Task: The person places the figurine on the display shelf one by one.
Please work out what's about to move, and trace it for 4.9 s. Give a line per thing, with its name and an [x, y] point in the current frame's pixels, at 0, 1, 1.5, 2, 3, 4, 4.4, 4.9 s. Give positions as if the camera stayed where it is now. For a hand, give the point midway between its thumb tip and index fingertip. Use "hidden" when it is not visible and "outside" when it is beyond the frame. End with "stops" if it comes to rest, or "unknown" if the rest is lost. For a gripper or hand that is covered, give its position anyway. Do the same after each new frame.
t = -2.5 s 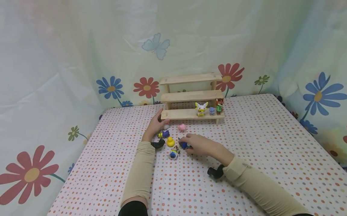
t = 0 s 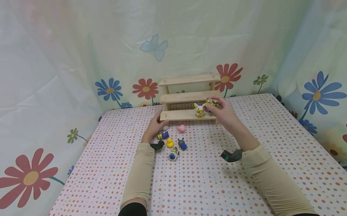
yellow minion figurine in dark outfit: [210, 103] [223, 81] [214, 90] [214, 91] stops
right hand: [213, 101] [229, 81] [221, 90] [219, 91] [218, 92] [217, 91] stops

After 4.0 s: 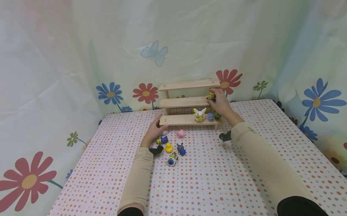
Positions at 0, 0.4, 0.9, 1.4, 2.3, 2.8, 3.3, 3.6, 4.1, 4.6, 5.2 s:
yellow minion figurine in dark outfit: [211, 96] [209, 97] [211, 96] [212, 96] [205, 97] [203, 96] [203, 95] [205, 95] [205, 96] [203, 96] [201, 97]
right hand: [216, 95] [215, 97] [215, 95] [216, 95] [215, 97] [213, 96] [209, 93] [210, 94] [210, 97] [207, 95] [206, 96]

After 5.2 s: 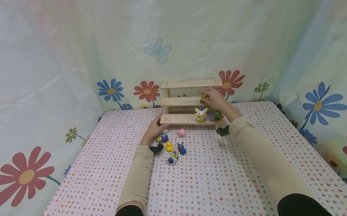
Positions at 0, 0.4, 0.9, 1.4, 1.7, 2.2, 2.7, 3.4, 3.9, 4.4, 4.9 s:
minion figurine with blue and white hat: [172, 158] [172, 158] [172, 158] [172, 158] [172, 158] [172, 157] [172, 157] [188, 115] [203, 106] [212, 101] [213, 103]
right hand: [208, 96] [208, 95] [209, 93] [172, 137] [165, 166] [174, 159] [180, 156] [194, 116] [210, 104] [218, 99] [217, 100]

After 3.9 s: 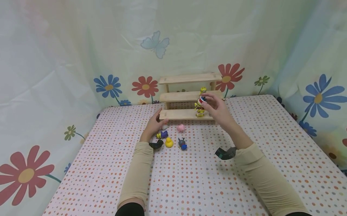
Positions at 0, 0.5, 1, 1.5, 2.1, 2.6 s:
minion figurine with blue and white hat: [202, 101] [211, 96] [213, 98] [210, 100] [221, 88] [215, 80]
right hand: [209, 99] [218, 93] [216, 95] [213, 99] [228, 84] [224, 74]

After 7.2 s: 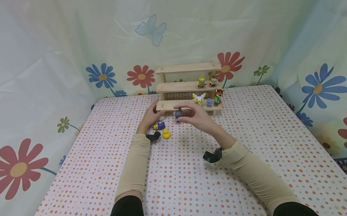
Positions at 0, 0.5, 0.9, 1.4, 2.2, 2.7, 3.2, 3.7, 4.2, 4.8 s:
dark gray and blue eared figurine: [178, 115] [180, 112] [181, 112] [180, 113] [177, 106] [166, 100] [166, 103] stops
right hand: [183, 113] [186, 111] [186, 108] [186, 106] [181, 105] [172, 100] [172, 100] [172, 101] [169, 127] [172, 136]

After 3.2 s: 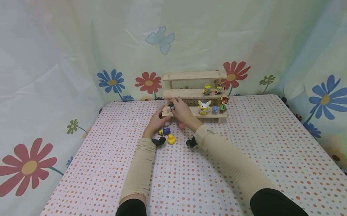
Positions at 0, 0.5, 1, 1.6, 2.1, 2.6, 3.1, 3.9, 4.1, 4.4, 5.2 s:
yellow rubber duck: [171, 139] [171, 139] [171, 139] [172, 140] [174, 129] [178, 123] [183, 123] [179, 109] [181, 109] [182, 111] [183, 111]
right hand: [178, 106] [178, 106] [174, 132] [176, 141] [178, 129] [183, 122] [186, 121] [183, 108] [185, 108] [187, 110] [189, 110]

